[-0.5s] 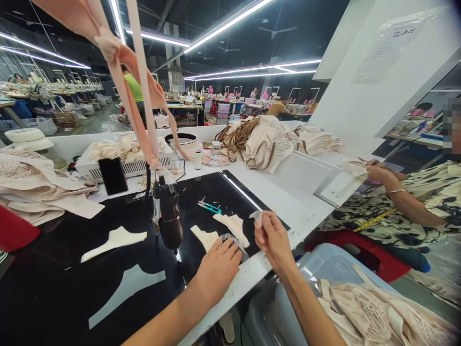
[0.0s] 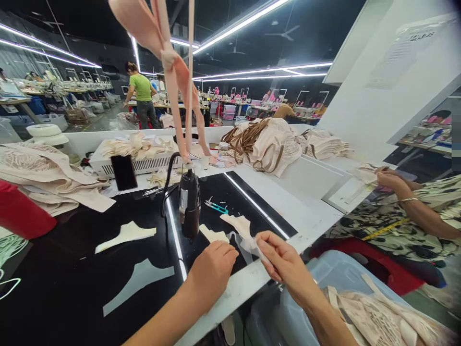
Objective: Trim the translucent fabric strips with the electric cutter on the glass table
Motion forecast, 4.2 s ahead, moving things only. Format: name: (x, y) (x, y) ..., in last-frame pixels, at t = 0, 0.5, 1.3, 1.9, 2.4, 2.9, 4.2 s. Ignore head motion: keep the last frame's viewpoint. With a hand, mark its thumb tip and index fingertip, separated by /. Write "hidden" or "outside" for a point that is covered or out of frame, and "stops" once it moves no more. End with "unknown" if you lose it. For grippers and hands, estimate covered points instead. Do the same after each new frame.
translucent fabric strip: (251, 247) (196, 325) (151, 296) (138, 328) (137, 322) (144, 315) (140, 321)
left hand: (234, 260)/(243, 260) (199, 338)/(203, 304) (142, 300)/(150, 306) (129, 313)/(142, 316) (118, 313)/(126, 316) (115, 312)/(129, 306) (132, 329)/(135, 332)
right hand: (258, 239)/(256, 248) (182, 311)/(187, 314) (145, 336)/(154, 314) (155, 333)/(160, 345) (162, 315)/(163, 329) (167, 301)/(171, 308) (159, 327)/(160, 292)

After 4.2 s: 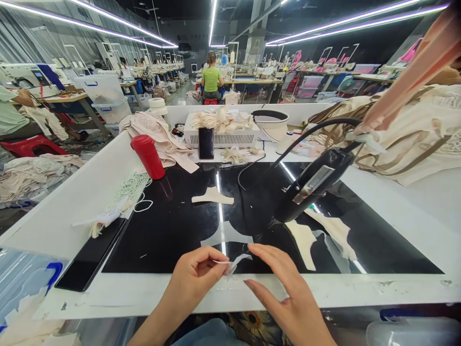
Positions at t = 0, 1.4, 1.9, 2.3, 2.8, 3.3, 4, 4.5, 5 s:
translucent fabric strip: (235, 262) (234, 250) (227, 233) (226, 234) (226, 234) (225, 234) (227, 234) (229, 236) (238, 242)
translucent fabric strip: (226, 234) (226, 234) (226, 234) (226, 233) (226, 233) (225, 233) (227, 233) (229, 235) (238, 241)
left hand: (230, 264)/(229, 268) (231, 242)/(231, 254) (218, 231)/(216, 234) (219, 233)/(216, 239) (217, 231)/(216, 238) (216, 230)/(215, 238) (223, 233)/(226, 234) (227, 238)/(232, 234) (234, 245)/(236, 242)
right hand: (250, 275)/(248, 249) (241, 247)/(241, 251) (236, 234)/(230, 229) (234, 234)/(229, 232) (234, 233)/(229, 231) (234, 233)/(228, 230) (234, 232)/(229, 229) (234, 231)/(228, 228) (293, 224)/(324, 199)

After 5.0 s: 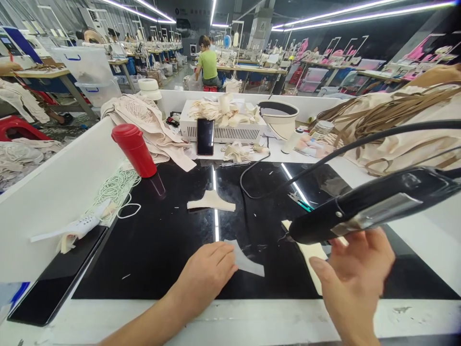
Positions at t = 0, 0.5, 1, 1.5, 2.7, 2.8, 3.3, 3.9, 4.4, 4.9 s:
black electric cutter: (367, 206) (334, 217) (302, 209) (302, 209) (331, 216) (331, 216) (298, 210) (371, 245) (387, 259) (381, 258)
translucent fabric strip: (240, 259) (242, 260) (243, 259) (242, 260) (240, 258) (240, 258) (243, 261) (241, 258) (242, 257) (254, 267)
translucent fabric strip: (240, 259) (242, 260) (243, 260) (242, 260) (240, 258) (240, 258) (243, 261) (241, 258) (242, 257) (254, 267)
left hand: (235, 263)/(237, 257) (235, 265)/(237, 261) (236, 264)/(238, 259) (234, 264)/(236, 260) (246, 280)/(242, 260) (245, 279)/(242, 260) (245, 277)/(242, 261) (241, 276)/(242, 262) (245, 275)/(250, 268) (259, 270)/(260, 267)
right hand: (315, 251)/(355, 222) (289, 238)/(300, 203) (268, 226)/(281, 200) (267, 224)/(279, 199) (294, 227)/(303, 201) (292, 229)/(302, 202) (268, 225)/(278, 199) (328, 260)/(334, 225) (334, 269)/(343, 232) (326, 263)/(340, 232)

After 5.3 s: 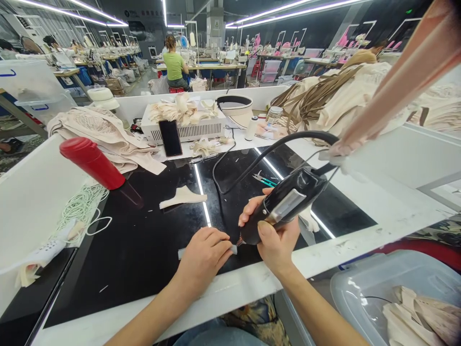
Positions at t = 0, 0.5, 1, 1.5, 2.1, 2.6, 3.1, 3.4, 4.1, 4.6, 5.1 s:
black electric cutter: (282, 205) (283, 205) (277, 208) (281, 214) (230, 217) (204, 213) (200, 220) (198, 222) (192, 223) (197, 228) (210, 223)
translucent fabric strip: (230, 249) (230, 249) (230, 250) (229, 251) (201, 246) (194, 255) (191, 260) (189, 262) (189, 263) (180, 267) (192, 263)
translucent fabric strip: (230, 249) (230, 249) (230, 250) (229, 251) (201, 246) (194, 255) (191, 260) (189, 262) (189, 263) (180, 267) (192, 263)
left hand: (233, 250)/(235, 249) (233, 250)/(234, 251) (232, 253)/(234, 253) (231, 256)/(234, 255) (183, 261)/(184, 252) (182, 262)/(184, 260) (176, 269)/(181, 266) (175, 279)/(184, 267) (173, 281)/(183, 269) (168, 278)/(176, 267) (171, 280)/(182, 271)
right hand: (256, 221)/(266, 196) (258, 222)/(266, 196) (254, 222)/(263, 199) (257, 229)/(263, 203) (194, 243)/(210, 217) (174, 237)/(191, 213) (170, 243)/(185, 221) (170, 245)/(183, 220) (166, 242)/(176, 221) (168, 255)/(183, 221) (179, 245)/(192, 216)

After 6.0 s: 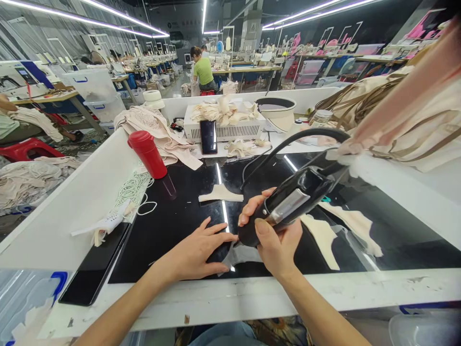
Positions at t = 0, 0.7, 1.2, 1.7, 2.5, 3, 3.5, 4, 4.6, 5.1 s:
black electric cutter: (287, 205) (315, 212) (286, 203) (285, 214) (311, 211) (329, 207) (310, 207) (297, 204) (304, 215) (316, 231)
translucent fabric strip: (240, 254) (243, 251) (242, 253) (239, 256) (241, 247) (236, 244) (235, 247) (235, 248) stops
translucent fabric strip: (240, 254) (243, 251) (242, 253) (239, 256) (241, 247) (236, 244) (235, 247) (235, 248) stops
left hand: (226, 270)/(240, 239) (229, 277)/(242, 238) (233, 283)/(239, 238) (232, 283)/(240, 237) (229, 271)/(230, 257) (220, 237)/(230, 232) (240, 271)/(246, 238) (238, 276)/(246, 237) (239, 277)/(247, 240) (240, 279)/(249, 240)
right hand: (254, 218)/(265, 198) (279, 225)/(288, 203) (255, 216)/(265, 197) (254, 228)/(265, 205) (275, 228)/(284, 202) (292, 220)/(301, 199) (276, 219)/(286, 201) (265, 216)/(277, 198) (269, 230)/(279, 207) (277, 251)/(283, 217)

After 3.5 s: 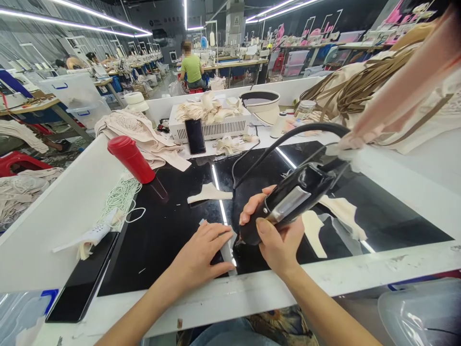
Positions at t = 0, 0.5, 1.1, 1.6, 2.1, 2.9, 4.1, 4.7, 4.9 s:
black electric cutter: (287, 202) (276, 200) (281, 211) (291, 226) (293, 227) (291, 226) (286, 219) (305, 198) (309, 191)
translucent fabric strip: (227, 246) (227, 247) (228, 250) (228, 250) (228, 250) (229, 250) (229, 250) (238, 238) (240, 242)
translucent fabric strip: (227, 246) (227, 247) (228, 250) (228, 250) (228, 250) (229, 250) (229, 250) (238, 238) (240, 242)
left hand: (233, 269)/(237, 236) (231, 274)/(237, 235) (231, 276)/(238, 237) (232, 278)/(240, 237) (232, 276)/(240, 236) (231, 277)/(240, 239) (231, 280)/(238, 235) (223, 252)/(230, 252) (230, 255)/(239, 258)
right hand: (255, 217)/(266, 198) (245, 214)/(258, 195) (248, 228)/(259, 204) (256, 250)/(262, 214) (257, 251)/(263, 216) (254, 247)/(262, 216) (254, 238)/(263, 211) (273, 207)/(285, 190) (278, 198)/(289, 184)

